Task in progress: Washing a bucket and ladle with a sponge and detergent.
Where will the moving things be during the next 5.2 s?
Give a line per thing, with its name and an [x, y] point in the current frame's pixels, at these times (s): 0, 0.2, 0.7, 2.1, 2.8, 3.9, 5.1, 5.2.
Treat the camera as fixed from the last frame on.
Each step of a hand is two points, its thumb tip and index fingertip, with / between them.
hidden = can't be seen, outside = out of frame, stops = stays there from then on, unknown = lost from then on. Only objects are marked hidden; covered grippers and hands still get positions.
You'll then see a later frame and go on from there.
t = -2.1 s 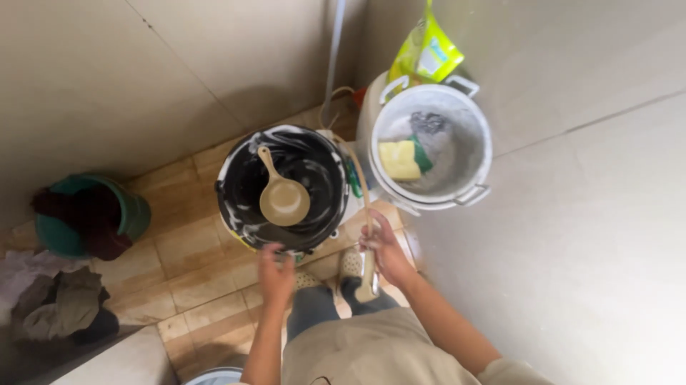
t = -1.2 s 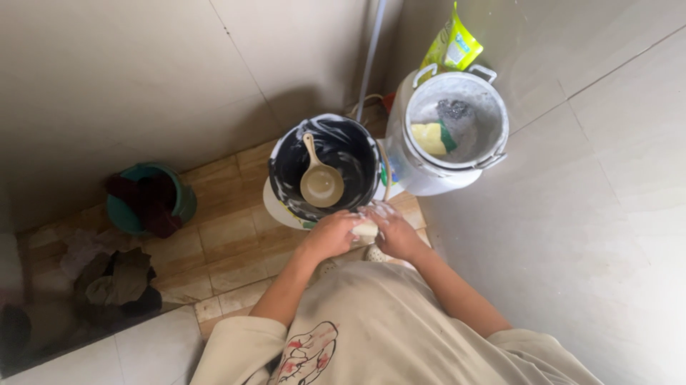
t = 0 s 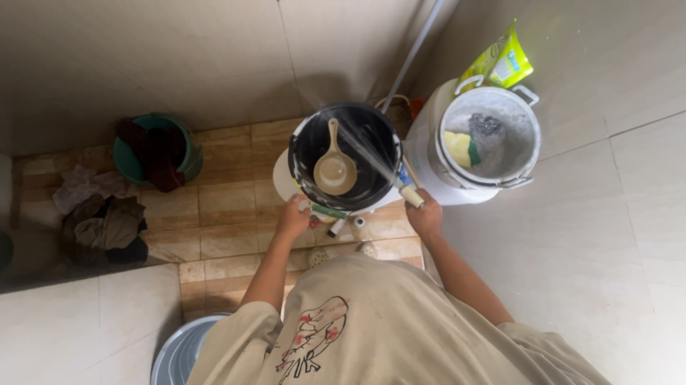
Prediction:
cream spray nozzle with hose: [412, 196] [401, 206] [387, 214] [416, 188] [402, 194] [404, 169] [377, 187] [380, 190]
left hand: [308, 208]/[306, 197] [306, 208]/[304, 196] [325, 207]/[320, 194] [321, 222]/[321, 200] stops
right hand: [409, 198]/[413, 192] [399, 205]/[403, 201] [390, 217]/[389, 210] [412, 194]/[420, 189] [402, 198]/[406, 192] [411, 179]/[415, 171] [388, 194]/[392, 191] [388, 199]/[389, 194]

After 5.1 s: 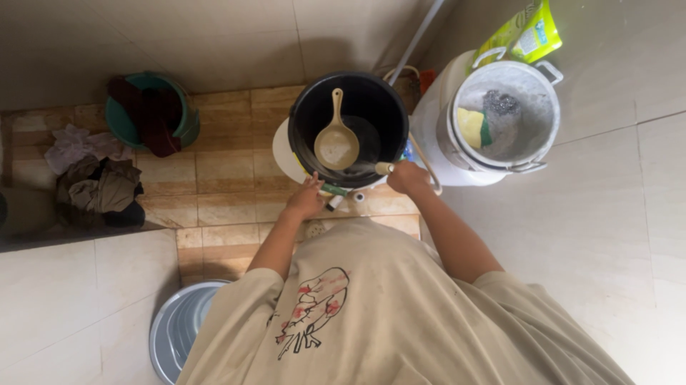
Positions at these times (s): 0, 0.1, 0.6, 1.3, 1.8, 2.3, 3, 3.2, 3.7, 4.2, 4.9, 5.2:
cream spray nozzle with hose: [385, 168] [388, 171] [415, 166] [420, 168] [421, 175] [408, 186] [412, 181] [412, 179] [415, 182] [406, 182] [393, 186] [422, 169]
left hand: [320, 201]/[323, 181] [320, 198]/[324, 180] [319, 198]/[322, 180] [320, 201]/[323, 178] [320, 201]/[323, 178] [321, 195]/[322, 177] [321, 192]/[323, 175] [325, 188]/[324, 172] [324, 154]/[327, 139] [330, 148]/[331, 143] [325, 191]/[326, 172] [324, 193]/[327, 172]
right hand: [395, 176]/[400, 172] [396, 180]/[396, 175] [413, 174]/[418, 171] [419, 176]/[423, 172] [419, 182]/[416, 181] [406, 195]/[407, 189] [408, 189]/[408, 185] [409, 188]/[408, 184] [407, 192]/[408, 188] [402, 191]/[402, 183] [397, 192]/[394, 185] [420, 173]/[423, 170]

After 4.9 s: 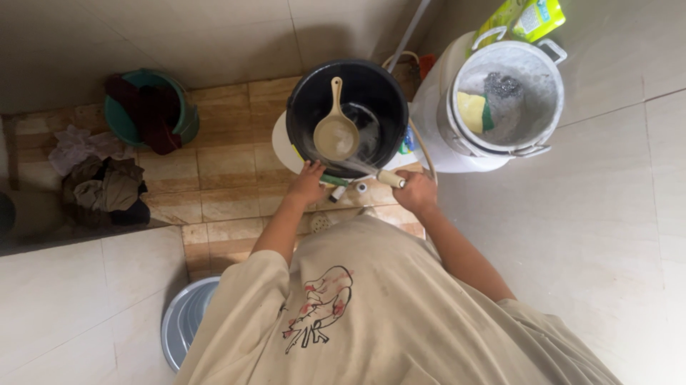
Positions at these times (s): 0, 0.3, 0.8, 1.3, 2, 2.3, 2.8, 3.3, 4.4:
cream spray nozzle with hose: [391, 179] [420, 159] [400, 167] [433, 158] [409, 172] [395, 176] [412, 152] [390, 180] hidden
left hand: [324, 186]/[324, 166] [322, 188]/[324, 166] [322, 187]/[325, 166] [322, 186]/[326, 167] [324, 186]/[328, 168] [324, 186]/[328, 167] [325, 186]/[326, 167] [321, 184]/[327, 168] [309, 174]/[311, 158]
right hand: [396, 184]/[392, 177] [418, 164]/[421, 160] [407, 174]/[408, 165] [426, 167]/[428, 163] [414, 181]/[415, 171] [404, 183]/[402, 173] [416, 161]/[420, 157] [395, 190]/[384, 182] [387, 182]/[389, 176]

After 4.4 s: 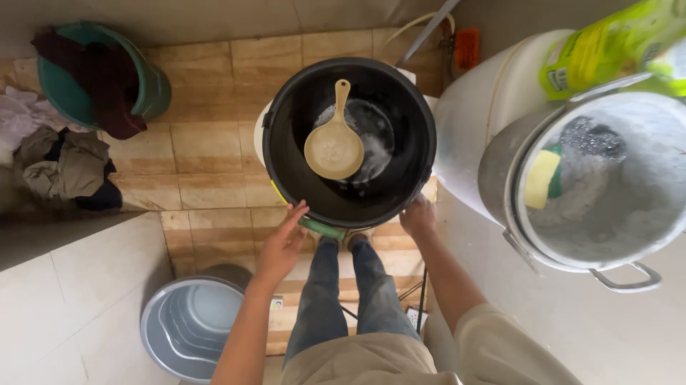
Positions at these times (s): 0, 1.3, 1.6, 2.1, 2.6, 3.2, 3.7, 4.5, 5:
black plastic bucket: [349, 143] [349, 143] [349, 143] [349, 143] [358, 154] [344, 167] [333, 152] [320, 102] [324, 120]
beige plastic ladle: [334, 148] [331, 133] [339, 111] [337, 99] [391, 140] [367, 126] [344, 92] [382, 86] [417, 139]
left hand: [306, 232]/[308, 209] [317, 247]/[318, 214] [314, 245]/[314, 214] [316, 246]/[317, 219] [288, 149]/[265, 127] [270, 163]/[272, 148] [339, 138]/[326, 125] [304, 168]/[287, 140] [313, 205]/[302, 163]
right hand: [403, 210]/[405, 201] [356, 166]/[351, 159] [352, 157]/[347, 142] [351, 145]/[346, 140] [408, 186]/[416, 174] [405, 169]/[407, 133] [374, 137]/[373, 109] [368, 157]/[370, 136] [380, 190]/[383, 177]

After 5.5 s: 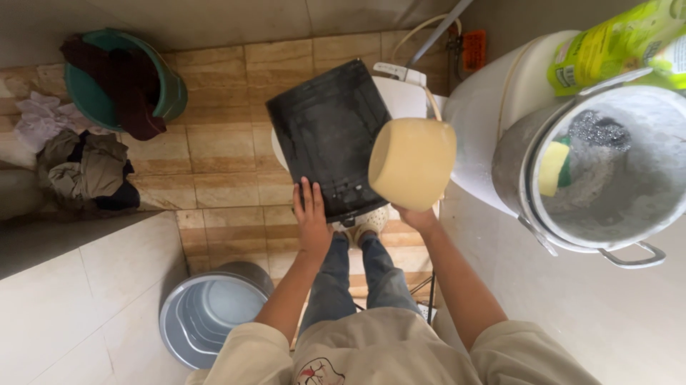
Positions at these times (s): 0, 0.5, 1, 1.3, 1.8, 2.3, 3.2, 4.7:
black plastic bucket: [331, 137] [328, 150] [335, 131] [376, 141] [371, 155] [365, 147] [362, 161] [425, 333]
beige plastic ladle: [413, 164] [401, 183] [408, 167] [392, 173] [377, 183] stops
left hand: [329, 222]/[316, 184] [327, 236]/[315, 198] [318, 197]/[308, 155] [323, 189]/[309, 166] [341, 204]/[332, 201] [335, 189]/[336, 198] [328, 198]/[326, 221] [388, 299]/[394, 270]
right hand: [392, 202]/[391, 191] [392, 210]/[394, 200] [405, 197]/[414, 180] [399, 223]/[410, 194] [409, 203]/[415, 182] [393, 236]/[391, 205] [393, 243]/[380, 206] [462, 309]/[464, 283]

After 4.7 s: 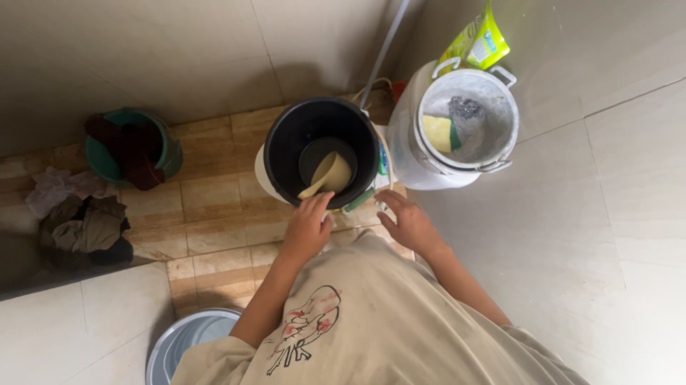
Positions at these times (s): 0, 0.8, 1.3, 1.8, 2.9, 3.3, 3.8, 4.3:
lime-green detergent pouch: [476, 43] [476, 43] [456, 38] hidden [493, 170] [491, 169] [492, 167] [502, 155]
left hand: [329, 217]/[330, 191] [318, 208]/[322, 202] [301, 225]/[305, 219] [324, 192]/[318, 169] [461, 202]/[463, 199] [464, 200]/[469, 199] [471, 202]/[478, 204] [473, 198]/[479, 194]
right hand: [379, 215]/[377, 196] [490, 52]/[512, 33] [469, 17]/[483, 18] unknown

